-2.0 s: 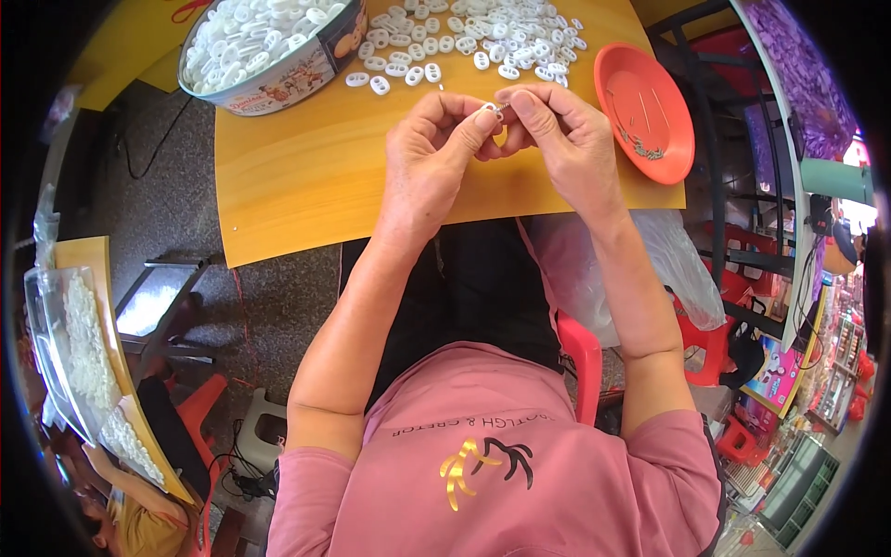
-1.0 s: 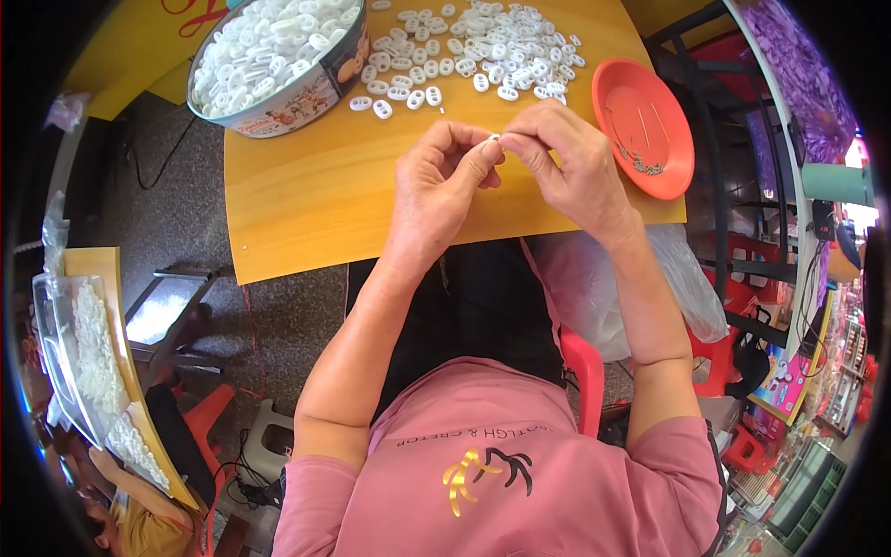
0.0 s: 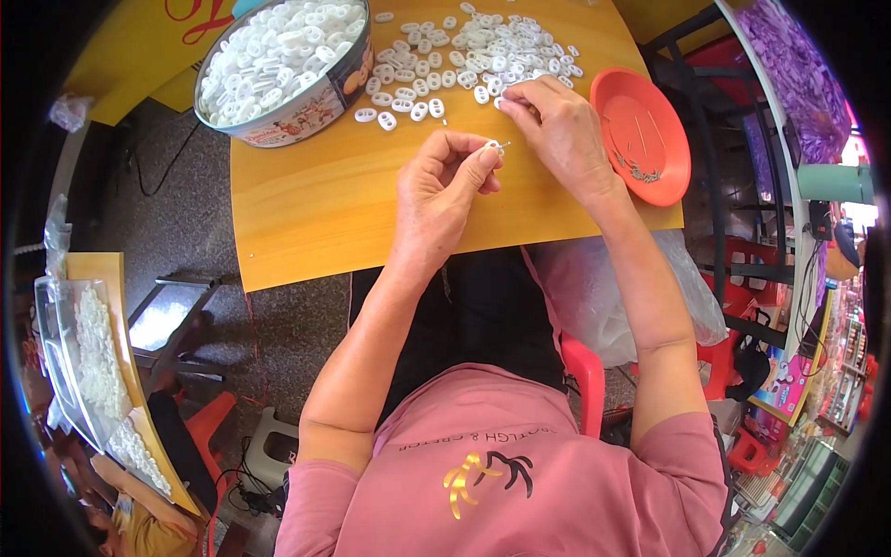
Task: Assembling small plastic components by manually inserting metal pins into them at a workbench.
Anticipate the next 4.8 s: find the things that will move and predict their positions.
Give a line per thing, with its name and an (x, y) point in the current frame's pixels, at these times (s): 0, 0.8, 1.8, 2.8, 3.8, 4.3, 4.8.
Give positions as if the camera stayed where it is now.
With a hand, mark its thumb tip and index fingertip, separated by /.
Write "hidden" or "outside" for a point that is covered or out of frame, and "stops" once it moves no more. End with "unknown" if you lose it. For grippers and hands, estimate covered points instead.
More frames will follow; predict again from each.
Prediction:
white oval plastic shell: (494, 146) (489, 144) (488, 143) (491, 161) (335, 168) stops
white oval plastic cover: (500, 103) (509, 124) (497, 134) (495, 158) hidden hidden hidden
left hand: (493, 150)/(490, 149) (485, 145)/(486, 140) (486, 144)/(486, 147) (503, 164)/(524, 153) (350, 172)/(334, 151) (350, 168)/(332, 145) (442, 148)/(442, 133)
right hand: (509, 103)/(515, 98) (513, 128)/(509, 114) (509, 142)/(500, 122) (520, 164)/(499, 107) (479, 80)/(474, 77) (479, 83)/(477, 75) (496, 85)/(495, 77)

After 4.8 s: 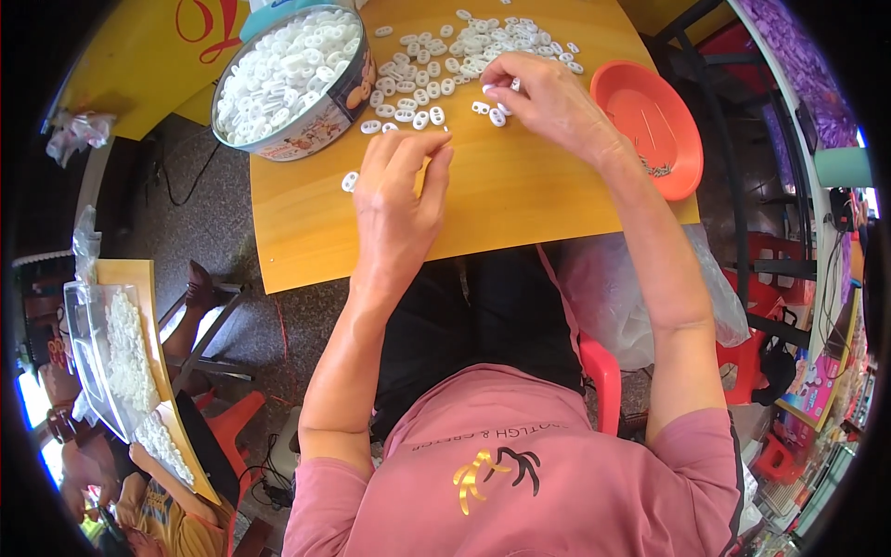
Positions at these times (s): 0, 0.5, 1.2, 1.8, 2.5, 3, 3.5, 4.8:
white oval plastic shell: hidden hidden (504, 116) (518, 140) (516, 154) (519, 150) hidden (516, 152)
left hand: (442, 155)/(441, 141) (473, 116)/(473, 105) (499, 116)/(496, 111) (511, 148)/(513, 136) (510, 158)/(511, 150) (514, 152)/(516, 151) unknown
right hand: (494, 90)/(494, 81) (521, 133)/(519, 122) (522, 117)/(514, 112) (542, 150)/(533, 135) (612, 112)/(615, 108) (585, 123)/(571, 111) (541, 138)/(531, 141) (530, 144)/(536, 146)

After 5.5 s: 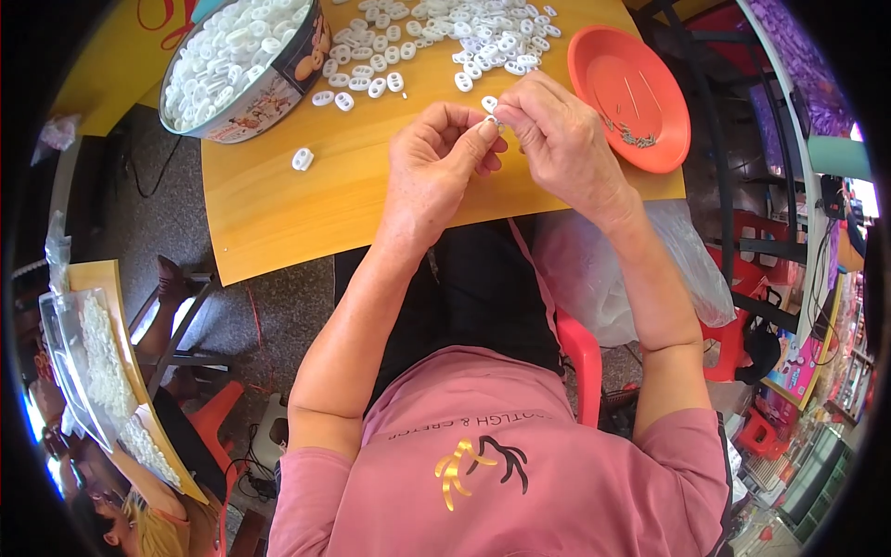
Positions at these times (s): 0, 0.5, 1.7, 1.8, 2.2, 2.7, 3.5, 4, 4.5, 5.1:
white oval plastic shell: (491, 120) (494, 127) (480, 114) (478, 113) (481, 110) (479, 109) (480, 108) (476, 114) (473, 116) (280, 158)
left hand: (493, 123)/(491, 126) (495, 132)/(492, 136) (477, 116)/(478, 119) (477, 115)/(478, 119) (478, 112)/(482, 117) (476, 113)/(479, 119) (470, 110)/(508, 88) (460, 114)/(511, 99) (475, 124)/(505, 109) (263, 138)/(290, 121)
right hand: (500, 116)/(514, 112) (507, 125)/(516, 122) (512, 91)/(499, 86) (510, 92)/(498, 86) (506, 104)/(494, 93) (498, 110)/(488, 95) (513, 107)/(501, 65) (513, 118)/(495, 72) (505, 127)/(494, 74) (467, 94)/(464, 83)

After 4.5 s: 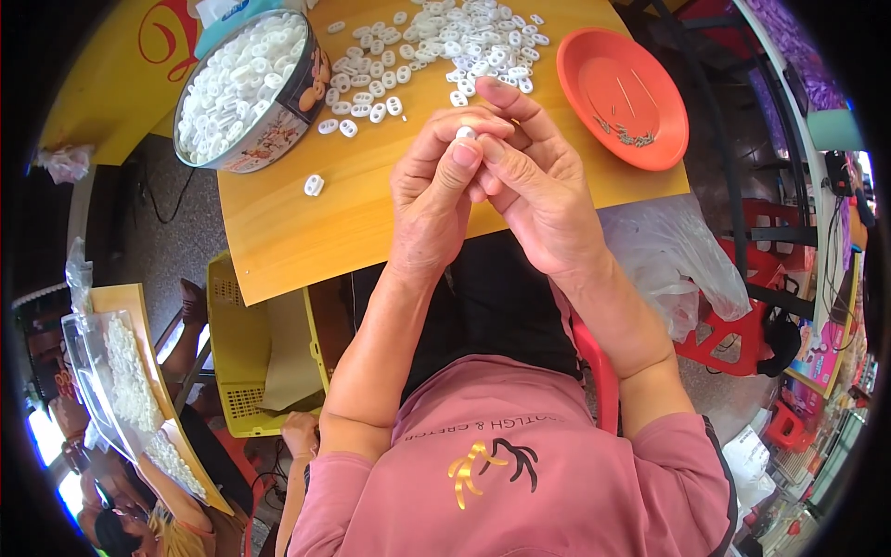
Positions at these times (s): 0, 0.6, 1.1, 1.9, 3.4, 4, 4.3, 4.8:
white oval plastic shell: (465, 135) (292, 186) (316, 191) (267, 289) hidden hidden hidden hidden
white oval plastic cover: hidden hidden hidden hidden (457, 111) (451, 135) stops
white oval plastic piece: hidden hidden hidden hidden hidden hidden (458, 75) (456, 115)
left hand: (467, 144)/(496, 126) (274, 169)/(298, 151) (328, 187)/(308, 184) (262, 296)/(263, 292) (437, 300)/(447, 291) (445, 165)/(448, 152) (447, 157)/(453, 147) (453, 164)/(459, 154)
right hand: (495, 143)/(482, 92) (463, 112)/(459, 101) (470, 125)/(464, 117) (476, 121)/(470, 112) (469, 106)/(474, 96) (463, 125)/(466, 119) (476, 63)/(473, 60) (472, 72)/(473, 67)

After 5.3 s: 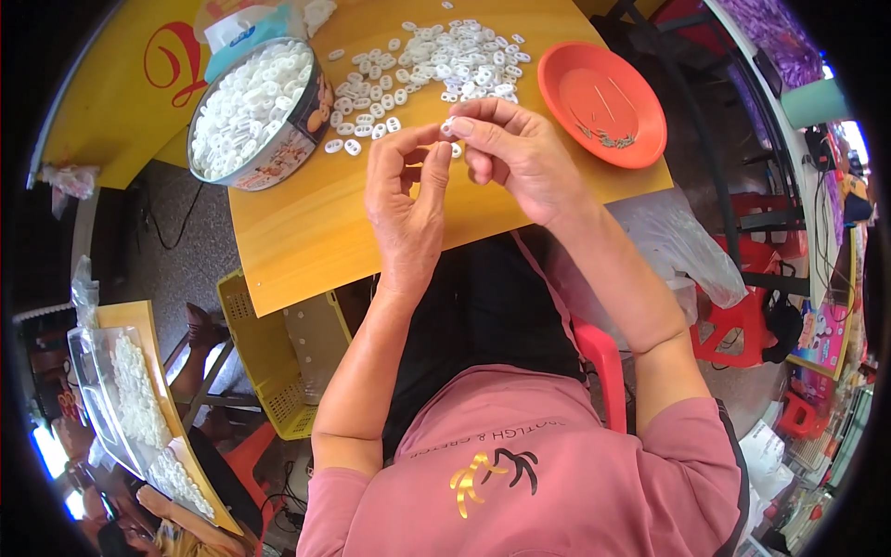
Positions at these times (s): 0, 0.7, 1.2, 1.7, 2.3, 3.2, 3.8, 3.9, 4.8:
white oval plastic shell: (450, 128) (496, 164) (494, 169) (487, 161) (468, 168) (472, 173) (467, 185) (468, 184) (462, 189)
small metal pin: hidden hidden hidden hidden (479, 168) (482, 172) (479, 179) (476, 187) hidden
left hand: (446, 151)/(439, 136) (493, 166)/(493, 160) (491, 172)/(490, 164) (483, 166)/(484, 159) (466, 174)/(466, 171) (474, 181)/(473, 178) (467, 190)/(469, 192) (467, 189)/(470, 191) (463, 195)/(462, 198)
right hand: (465, 121)/(454, 120) (591, 113)/(588, 110) (590, 110)/(599, 112) (530, 134)/(513, 126) (487, 157)/(478, 158) (482, 160)/(490, 164) (490, 172)/(493, 162) (483, 180)/(488, 165) (469, 181)/(481, 180)

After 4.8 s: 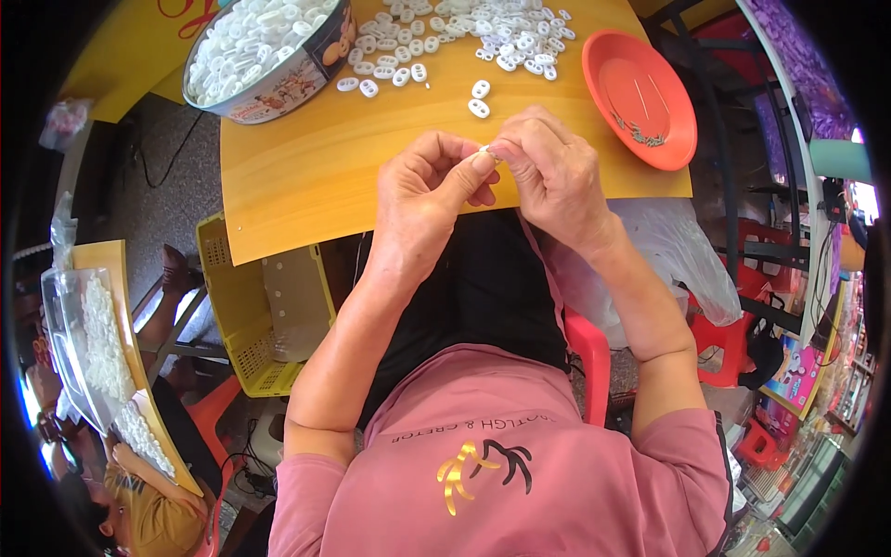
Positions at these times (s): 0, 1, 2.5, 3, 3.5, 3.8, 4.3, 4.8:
white oval plastic cover: (479, 107) (477, 120) (427, 149) hidden hidden hidden hidden hidden
white oval plastic shell: (486, 150) (452, 134) (428, 152) (312, 200) (252, 298) hidden hidden hidden
white oval plastic piece: hidden hidden hidden hidden hidden (475, 55) (498, 90) (504, 92)
left hand: (487, 157)/(483, 161) (453, 137)/(451, 138) (438, 159)/(461, 144) (320, 209)/(317, 174) (242, 305)/(229, 292) (283, 290)/(283, 278) (451, 159)/(458, 146) (480, 125)/(482, 115)
right hand: (496, 143)/(510, 145) (490, 115)/(480, 107) (460, 155)/(447, 93) (463, 110)/(454, 91) (490, 54)/(488, 51) (489, 58)/(489, 55) (515, 74)/(512, 66) (514, 92)/(517, 88)

